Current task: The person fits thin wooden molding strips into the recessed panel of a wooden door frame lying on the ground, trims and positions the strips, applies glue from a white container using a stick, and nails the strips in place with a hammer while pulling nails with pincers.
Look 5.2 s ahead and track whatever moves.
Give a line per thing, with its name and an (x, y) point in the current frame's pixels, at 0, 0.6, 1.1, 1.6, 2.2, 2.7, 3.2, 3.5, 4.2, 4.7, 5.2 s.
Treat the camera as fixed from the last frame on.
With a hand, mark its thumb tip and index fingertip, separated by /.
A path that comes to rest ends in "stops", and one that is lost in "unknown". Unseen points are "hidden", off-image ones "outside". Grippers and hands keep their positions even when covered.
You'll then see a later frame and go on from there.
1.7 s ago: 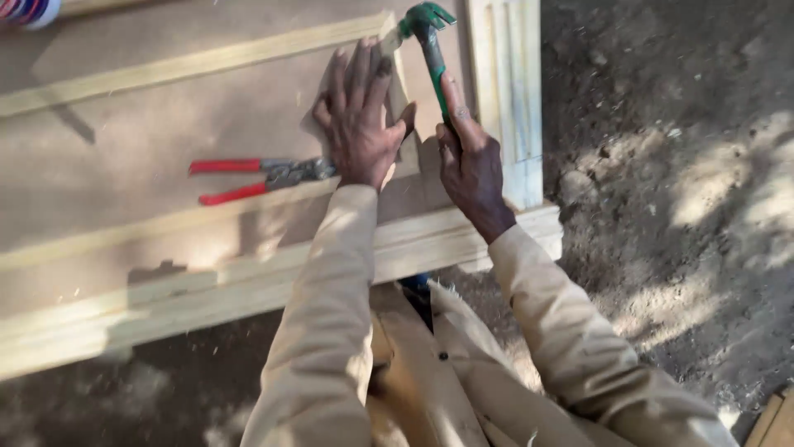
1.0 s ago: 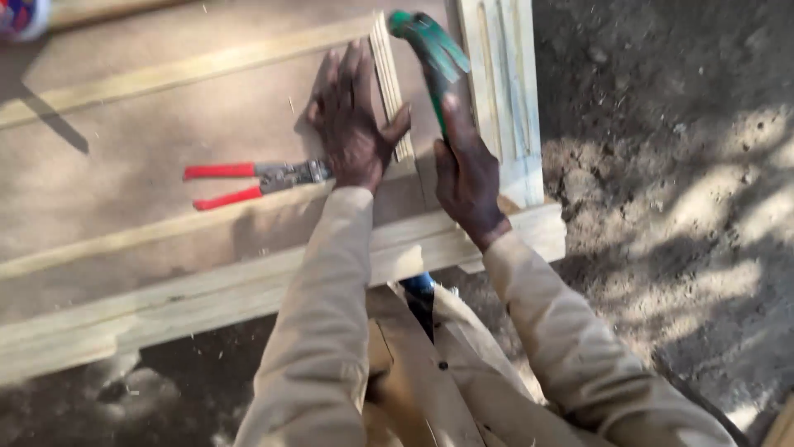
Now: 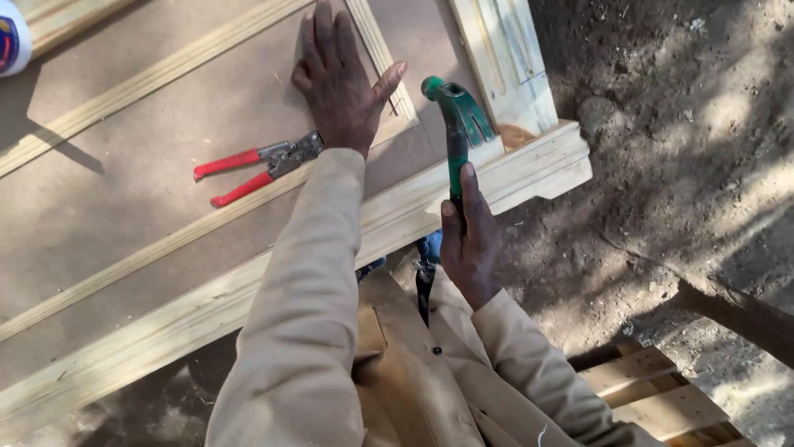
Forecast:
green claw hammer: (457, 149) (440, 139) (421, 147) (440, 142) (231, 94) stops
red-handled pincers: (266, 165) (266, 165) (266, 165) (266, 165) (243, 200) (407, 174) (411, 168) (420, 166) (422, 152) (459, 141) (393, 107)
left hand: (407, 60)/(340, 14) (409, 56)/(340, 12) (406, 60)/(341, 22) (353, 84)/(344, 60) (245, 201)/(236, 193) (397, 158)/(404, 171) (402, 153)/(393, 151) (302, 156)/(305, 149) (478, 32)/(472, 36) (500, 40)/(492, 49) (200, 161)/(202, 172)
right hand: (449, 208)/(466, 173) (430, 194)/(447, 155) (415, 197)/(428, 162) (428, 200)/(448, 158) (286, 220)/(298, 173) (404, 191)/(398, 208) (406, 173)/(383, 181) (419, 170)/(402, 191) (430, 135)/(420, 187) (447, 138)/(445, 150) (380, 110)/(383, 136)

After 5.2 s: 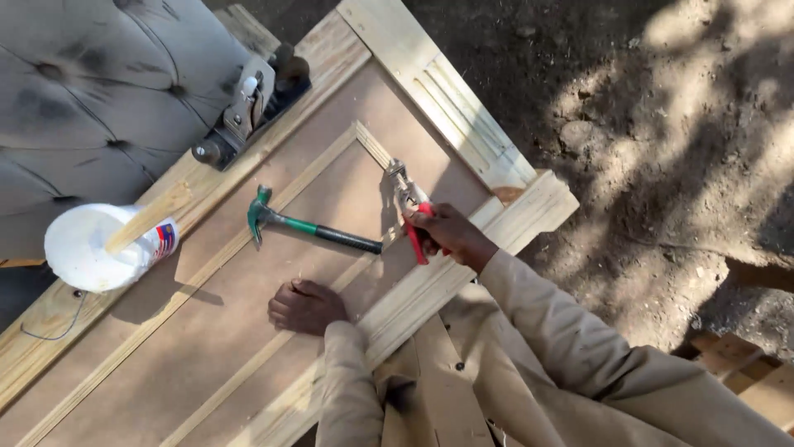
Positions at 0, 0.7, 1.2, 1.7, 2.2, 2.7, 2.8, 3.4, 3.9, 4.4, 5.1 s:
green claw hammer: (300, 226) (300, 226) (300, 226) (300, 226) (331, 232) (452, 238) (461, 246) (464, 240) (480, 234) (449, 221) (429, 180)
red-handled pincers: (411, 209) (378, 187) (368, 189) (318, 250) (324, 255) stops
left hand: (293, 281)/(292, 288) (286, 287)/(288, 292) (283, 291)/(288, 297) stops
right hand: (403, 213)/(409, 229) (377, 186)/(369, 208) (374, 173)/(358, 209) (316, 234)/(328, 267) (380, 270)/(382, 246) (469, 277)/(474, 282) (471, 277)/(476, 281) (473, 279)/(478, 284) (483, 274)/(481, 280) (462, 258)/(474, 269) (436, 226)/(443, 234)

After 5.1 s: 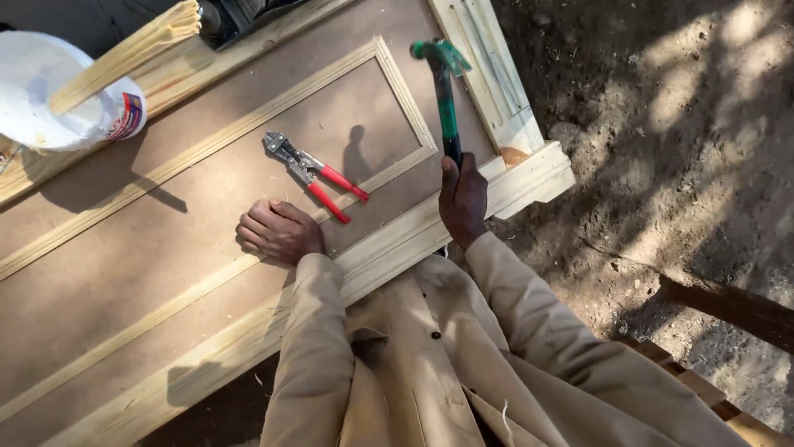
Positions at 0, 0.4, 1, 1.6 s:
green claw hammer: (447, 112) (433, 82) outside outside
metal hand plane: (251, 14) (251, 14) (251, 14) outside
left hand: (269, 200)/(271, 207) (267, 202)/(269, 209) (278, 186)/(265, 201) (280, 194)/(263, 207)
right hand: (449, 157)/(451, 171) (441, 131)/(445, 142) outside (301, 27)/outside

